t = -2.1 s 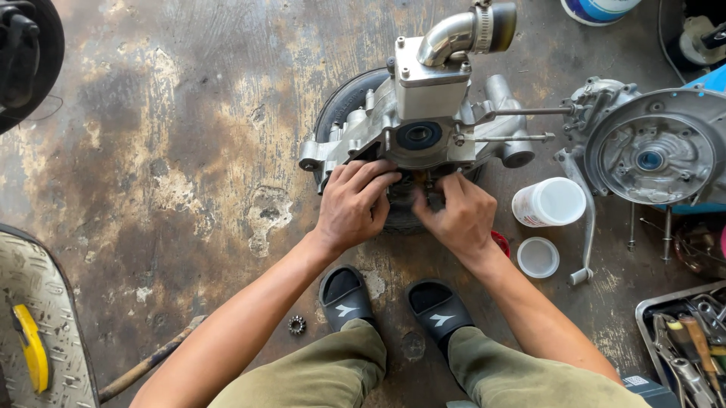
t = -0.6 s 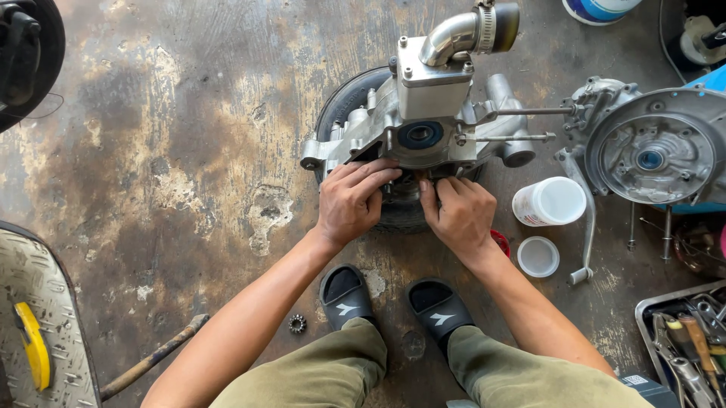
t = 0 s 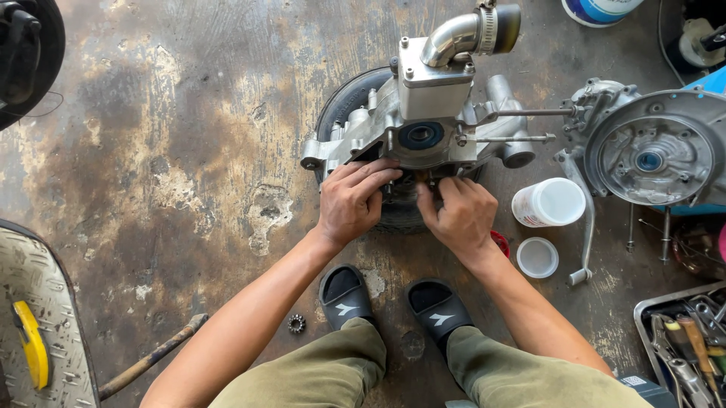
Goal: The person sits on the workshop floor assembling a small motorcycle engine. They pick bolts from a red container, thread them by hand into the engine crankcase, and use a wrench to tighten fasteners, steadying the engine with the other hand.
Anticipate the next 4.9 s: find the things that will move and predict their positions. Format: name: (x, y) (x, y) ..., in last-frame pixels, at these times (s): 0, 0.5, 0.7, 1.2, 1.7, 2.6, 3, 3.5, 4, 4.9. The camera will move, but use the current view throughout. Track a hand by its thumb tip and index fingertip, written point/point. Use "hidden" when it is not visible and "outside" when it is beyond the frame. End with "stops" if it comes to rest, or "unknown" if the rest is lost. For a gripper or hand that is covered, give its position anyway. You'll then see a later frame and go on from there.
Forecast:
left hand: (371, 178)/(402, 172) (372, 179)/(402, 173) (372, 180)/(402, 173) (371, 179)/(401, 173) (372, 180)/(400, 174) (372, 183)/(400, 176) (370, 181)/(401, 173) (376, 185)/(401, 176) (384, 199)/(412, 179) (448, 246)/(460, 243)
right hand: (423, 183)/(440, 198) (414, 190)/(438, 198) (411, 194)/(439, 198) (416, 191)/(442, 198) (412, 199)/(435, 207) (427, 181)/(432, 174) (424, 183)/(431, 177) (460, 207)/(463, 178) (493, 254)/(486, 252) (487, 253)/(486, 252)

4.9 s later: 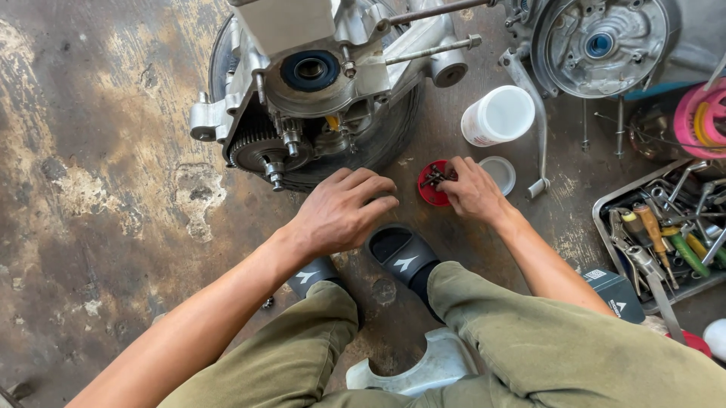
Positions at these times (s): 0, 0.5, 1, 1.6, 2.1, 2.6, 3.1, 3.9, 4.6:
left hand: (385, 202)/(398, 196) (379, 206)/(390, 202) (373, 210)/(384, 208) (371, 209)/(381, 209) (369, 211)/(380, 210) (369, 211)/(378, 210) stops
right hand: (447, 190)/(446, 190) (438, 194)/(443, 191) (468, 188)/(460, 179) (455, 196)/(451, 188) (458, 194)/(453, 187) (447, 198)/(447, 194) (445, 190)/(436, 177) (450, 203)/(451, 202) (436, 200)/(439, 201)

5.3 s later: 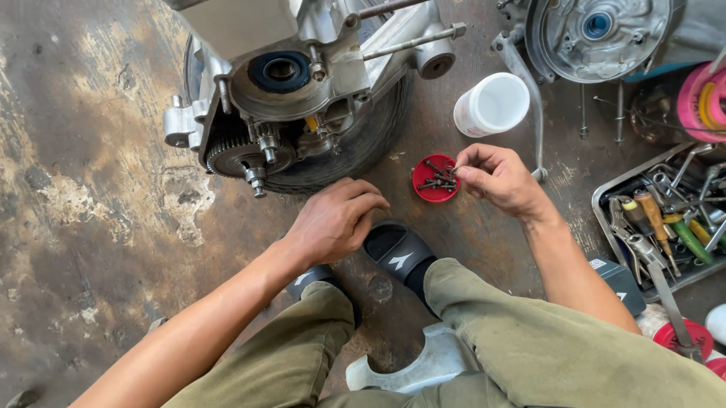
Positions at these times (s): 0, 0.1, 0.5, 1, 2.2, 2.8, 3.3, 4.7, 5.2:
small metal washer: (453, 171) (451, 177) (418, 198) (395, 203) hidden (377, 198) (375, 199) (371, 201) (368, 201)
left hand: (369, 210)/(383, 209) (376, 212)/(387, 209) (405, 216)/(409, 202) (388, 207)/(387, 202) (371, 201)/(372, 189) (369, 197)/(374, 191) (366, 197)/(371, 194) stops
right hand: (460, 172)/(457, 169) (459, 177)/(456, 175) (424, 201)/(425, 198) (405, 198)/(407, 194) (476, 181)/(468, 175) (459, 186)/(457, 178) (449, 190)/(449, 182) (424, 189)/(419, 178) (436, 195)/(440, 188)

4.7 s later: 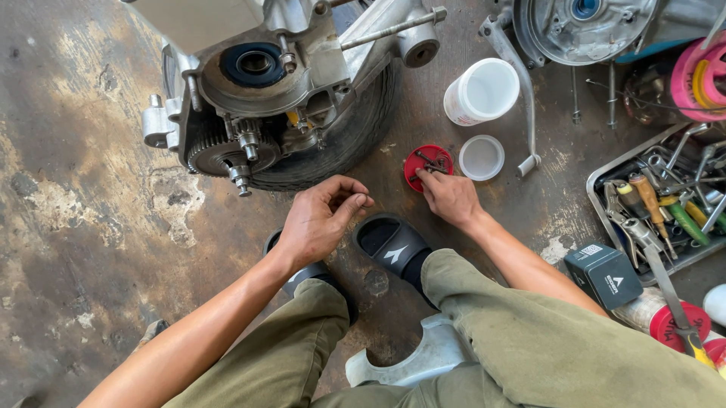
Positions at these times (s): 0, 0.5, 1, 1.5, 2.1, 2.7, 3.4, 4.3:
small metal washer: (370, 201) (367, 200) (370, 202) (367, 202) (369, 202) (337, 241) (28, 103) (224, 76)
small metal nut: hidden hidden hidden hidden hidden (363, 221) (37, 90) (238, 76)
left hand: (361, 197)/(365, 195) (360, 198)/(364, 195) (361, 200)/(367, 197) (360, 201)/(365, 198) (364, 204)/(367, 195) (325, 250)/(329, 223) (42, 118)/(3, 62) (222, 84)/(217, 66)
right hand: (425, 184)/(419, 173) (437, 189)/(440, 182) (423, 187)/(422, 163) (435, 190)/(433, 181) (419, 168)/(420, 165) (383, 223)/(383, 219) (54, 99)/(51, 89) (247, 80)/(245, 78)

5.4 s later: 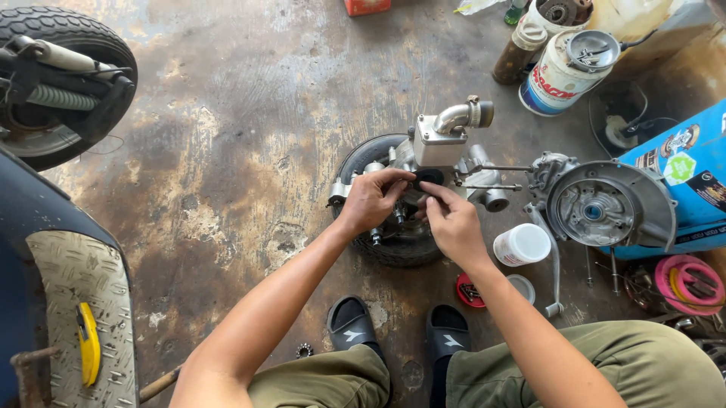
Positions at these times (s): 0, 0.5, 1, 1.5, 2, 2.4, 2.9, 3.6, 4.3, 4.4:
small metal nut: (419, 185) (429, 198) (419, 194) (416, 193) (416, 189) (415, 189) (416, 189) (413, 191) hidden hidden
left hand: (404, 183)/(413, 176) (409, 192)/(420, 185) (410, 192)/(422, 184) (408, 193)/(421, 183) (409, 191)/(419, 184) (407, 192)/(419, 184) (398, 189)/(417, 185) (395, 187)/(417, 185) (379, 183)/(416, 161) (411, 164)/(437, 163)
right hand: (433, 200)/(422, 186) (432, 205)/(433, 198) (422, 197)/(426, 191) (417, 195)/(422, 190) (418, 195)/(419, 188) (414, 193)/(419, 189) (411, 188)/(421, 200) (407, 200)/(418, 205) (423, 205)/(433, 206) (462, 208)/(465, 209)

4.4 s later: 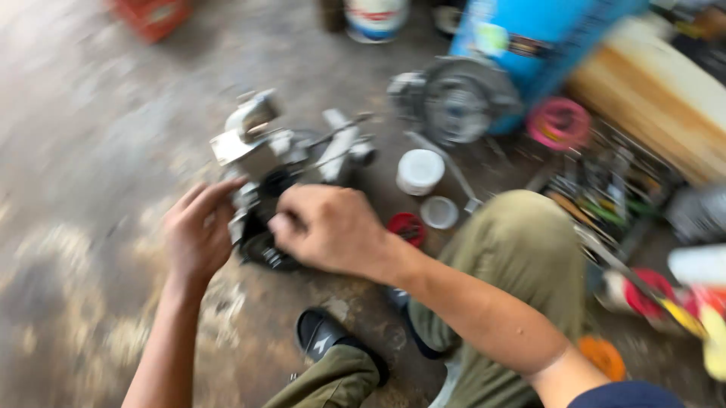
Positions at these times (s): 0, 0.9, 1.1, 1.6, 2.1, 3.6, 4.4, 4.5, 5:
silver wrench: hidden (600, 201) (600, 201) (599, 208) (583, 208) (371, 197) (376, 206) (377, 207) (379, 213)
left hand: (223, 198)/(245, 183) (562, 210)/(565, 210) (565, 214)/(565, 216) (594, 203)/(588, 203) (621, 202)/(619, 181) (327, 238)/(320, 240) (336, 244)/(331, 228) (334, 245)/(330, 231) (336, 239)/(330, 238)
right hand: (277, 222)/(287, 216) (578, 227)/(578, 220) (562, 214)/(565, 206) (637, 199)/(635, 199) (633, 182)/(626, 182) (351, 213)/(349, 208) (351, 224)/(344, 218) (346, 230)/(339, 227) (359, 225)/(358, 220)

